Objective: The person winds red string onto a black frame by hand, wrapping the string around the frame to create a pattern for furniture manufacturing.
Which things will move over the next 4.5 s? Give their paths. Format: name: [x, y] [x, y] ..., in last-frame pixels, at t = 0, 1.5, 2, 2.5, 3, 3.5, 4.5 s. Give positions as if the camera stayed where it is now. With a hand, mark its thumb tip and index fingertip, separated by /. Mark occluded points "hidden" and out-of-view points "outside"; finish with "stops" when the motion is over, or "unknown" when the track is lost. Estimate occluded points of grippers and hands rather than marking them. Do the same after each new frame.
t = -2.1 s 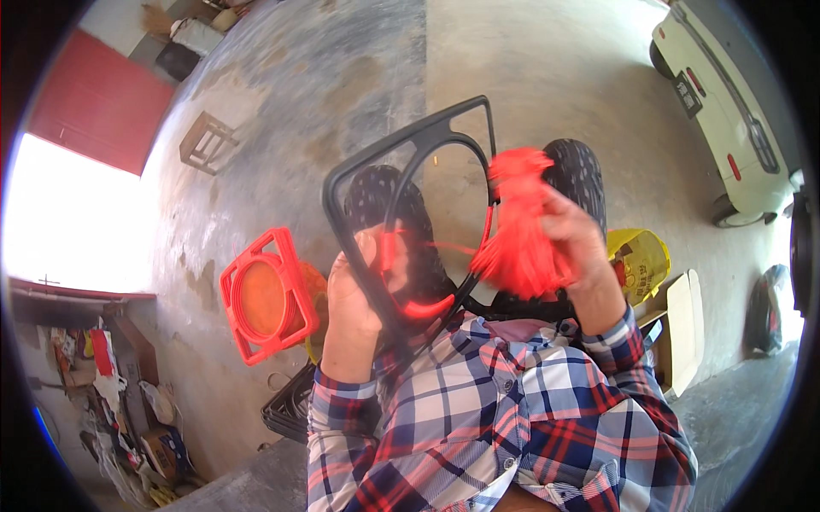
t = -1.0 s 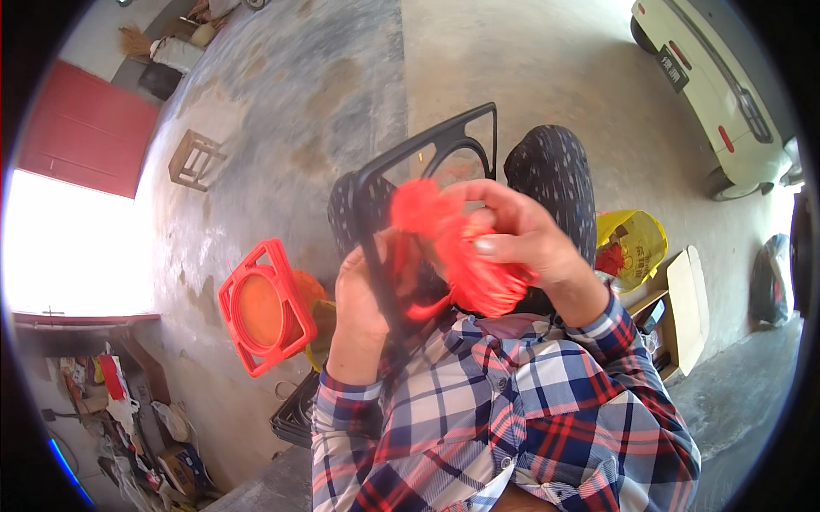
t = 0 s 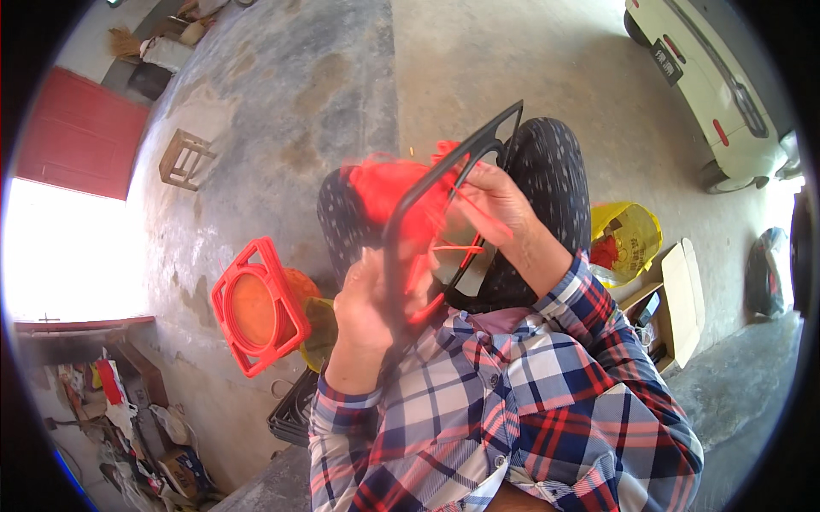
black plastic frame: [446, 224] [377, 227] [426, 220] [461, 243] [393, 220] [368, 223] [424, 216]
bundle of red string: [404, 198] [556, 214] [413, 257] [443, 286] [560, 216] [564, 194] [425, 188]
left hand: [358, 253]/[405, 237] [333, 249]/[342, 231] [354, 242]/[388, 220] [395, 252]/[418, 235] [338, 252]/[360, 235] [324, 254]/[321, 236] [331, 264]/[393, 251]
right hand: [469, 170]/[440, 159] [565, 161]/[541, 175] [404, 248]/[398, 200] [443, 224]/[406, 219] [595, 158]/[549, 167] [579, 152]/[551, 157] [478, 170]/[453, 163]

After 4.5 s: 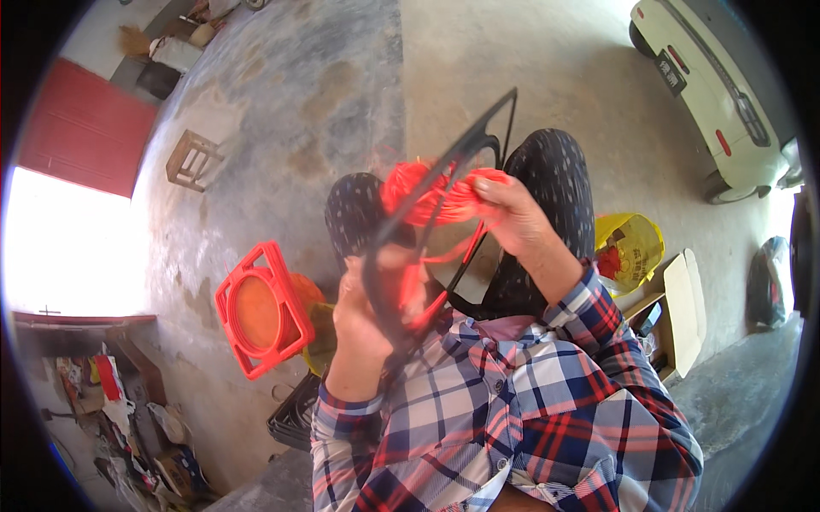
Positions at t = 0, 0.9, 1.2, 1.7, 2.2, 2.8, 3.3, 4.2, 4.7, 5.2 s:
black plastic frame: [438, 220] [409, 216] [437, 220] [425, 216] [393, 221] [432, 218] [434, 214] [400, 214] [465, 240] [413, 217]
bundle of red string: [438, 193] [444, 259] [428, 262] [447, 212] [514, 222] [426, 262] [457, 223] [444, 244] [439, 286] [513, 236]
left hand: [345, 263]/[406, 253] [356, 244]/[384, 225] [383, 251]/[409, 223] [336, 254]/[391, 242] [349, 258]/[350, 232] [373, 250]/[403, 227] [340, 249]/[400, 239] [343, 241]/[364, 223] [379, 262]/[420, 237] [372, 260]/[379, 223]
right hand: [491, 177]/[466, 170] [459, 233]/[435, 191] [448, 210]/[436, 211] [505, 182]/[476, 178] [542, 159]/[509, 186] [452, 202]/[433, 217] [501, 188]/[474, 179] [457, 223]/[432, 191] [459, 222]/[422, 220] [567, 185]/[505, 189]

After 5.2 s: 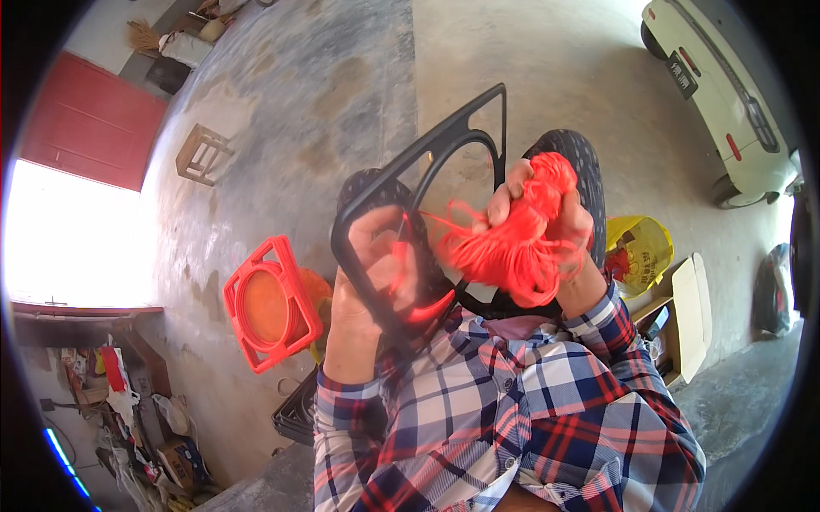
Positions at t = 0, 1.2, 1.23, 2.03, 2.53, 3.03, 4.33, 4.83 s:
black plastic frame: [424, 215] [472, 230] [469, 225] [413, 217] [388, 222] [441, 213] [395, 219] [450, 218]
bundle of red string: [523, 236] [452, 260] [453, 244] [510, 243] [527, 187] [427, 259] [532, 202] [434, 259]
left hand: [382, 257]/[390, 221] [371, 258]/[415, 232] [371, 254]/[417, 232] [381, 248]/[384, 215] [335, 249]/[340, 222] [370, 257]/[414, 228] [352, 244]/[354, 222] [382, 241]/[411, 215]
right hand: [577, 184]/[515, 188] [468, 208]/[421, 198] [472, 199]/[429, 190] [545, 184]/[496, 202] [549, 155]/[520, 151] [462, 201]/[444, 208] [552, 183]/[524, 166] [467, 202]/[448, 206]

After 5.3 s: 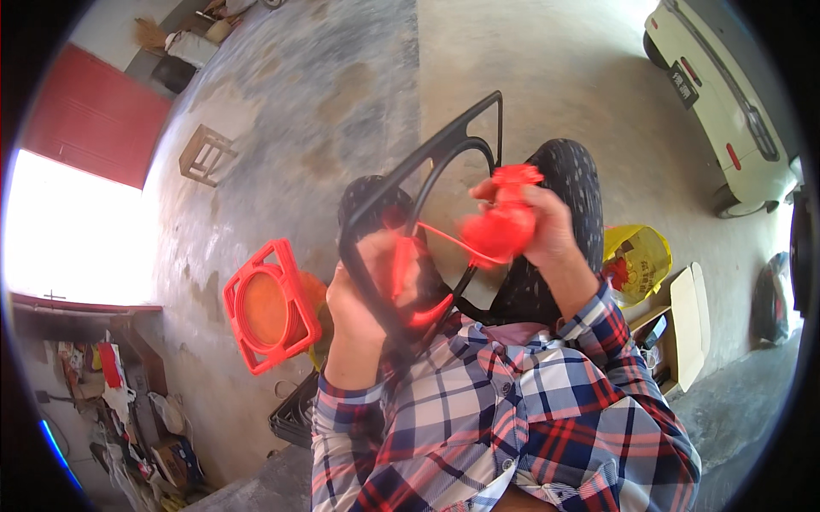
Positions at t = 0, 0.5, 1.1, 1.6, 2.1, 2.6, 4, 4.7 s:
black plastic frame: [425, 221] [397, 226] [432, 221] [436, 220] [395, 227] [425, 223] [407, 220] [418, 222]
bundle of red string: [502, 219] [566, 211] [425, 256] [454, 213] [552, 233] [413, 253] [496, 228] [442, 236]
left hand: [339, 248]/[396, 231] [351, 259]/[349, 222] [370, 247]/[398, 225] [345, 238]/[411, 230] [345, 254]/[343, 221] [369, 242]/[396, 220] [371, 251]/[371, 215] [387, 252]/[393, 217]
right hand: [531, 185]/[497, 177] [595, 167]/[564, 188] [449, 218]/[424, 208] [503, 194]/[479, 184] [567, 166]/[529, 192] [422, 226]/[415, 204] [536, 182]/[478, 203] [424, 247]/[424, 207]

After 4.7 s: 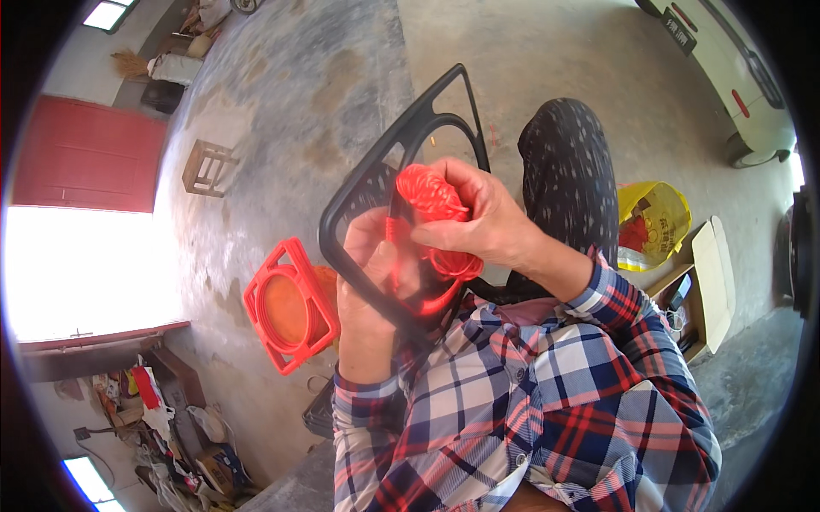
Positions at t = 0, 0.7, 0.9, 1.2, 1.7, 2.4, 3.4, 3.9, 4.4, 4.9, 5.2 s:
black plastic frame: [413, 207] [399, 209] [403, 209] [392, 213] [398, 210] [467, 213] [381, 216] [434, 201] [454, 205] [395, 209] [385, 213]
bundle of red string: [438, 220] [475, 231] [477, 238] [488, 208] [433, 256] [447, 242] [469, 205] [427, 246] [392, 217] [508, 146] [501, 182]
left hand: [382, 244]/[386, 205] [355, 244]/[356, 218] [345, 230]/[367, 219] [336, 225]/[366, 219] [331, 235]/[377, 217] [387, 249]/[424, 227] [337, 244]/[352, 217] [365, 249]/[402, 214] [407, 255]/[430, 233] [363, 250]/[358, 212] [350, 255]/[339, 219]
right hand: [419, 235]/[415, 191] [485, 195]/[451, 204] [468, 210]/[447, 224] [504, 151]/[479, 165] [449, 237]/[419, 199] [471, 188]/[413, 176] [494, 169]/[463, 147] [453, 173]/[429, 177] [461, 207]/[433, 190] [572, 133]/[540, 106] [552, 116]/[521, 124]

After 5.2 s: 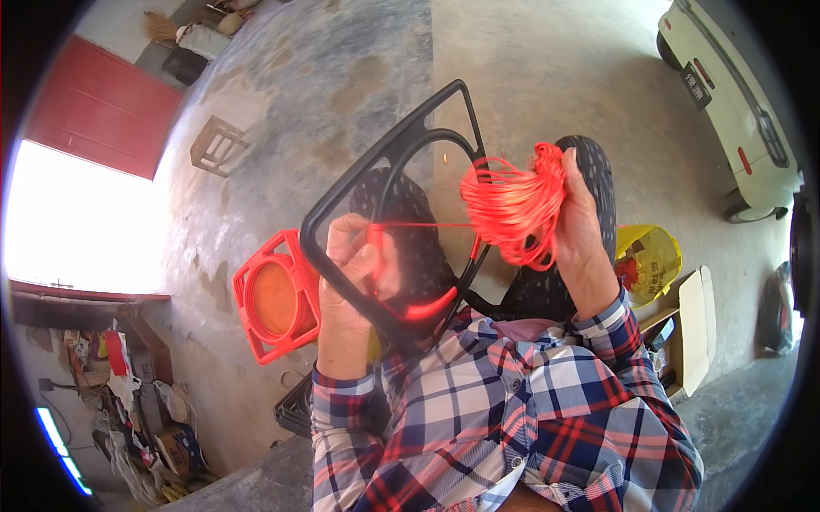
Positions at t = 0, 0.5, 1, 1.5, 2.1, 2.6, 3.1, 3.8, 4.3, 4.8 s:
black plastic frame: [407, 215] [437, 214] [494, 234] [413, 214] [384, 221] [431, 208] [492, 236] [383, 222] [392, 217] [452, 210]
bundle of red string: [518, 205] [456, 261] [474, 258] [611, 219] [652, 229] [460, 263] [483, 269] [674, 252] [569, 198] [445, 242]
left hand: [367, 249]/[361, 213] [373, 222]/[417, 200] [413, 248]/[448, 237] [343, 233]/[383, 221] [335, 246]/[327, 222] [355, 232]/[411, 205] [422, 252]/[459, 228] [343, 241]/[342, 212] [333, 232]/[350, 217] [402, 238]/[416, 206]
right hand: [573, 152]/[544, 154] [441, 230]/[443, 185] [490, 214]/[433, 196] [658, 174]/[630, 185] [679, 184]/[650, 186] [475, 267]/[443, 205] [490, 207]/[448, 206] [709, 190]/[688, 210] [589, 181]/[566, 165] [490, 194]/[464, 192]

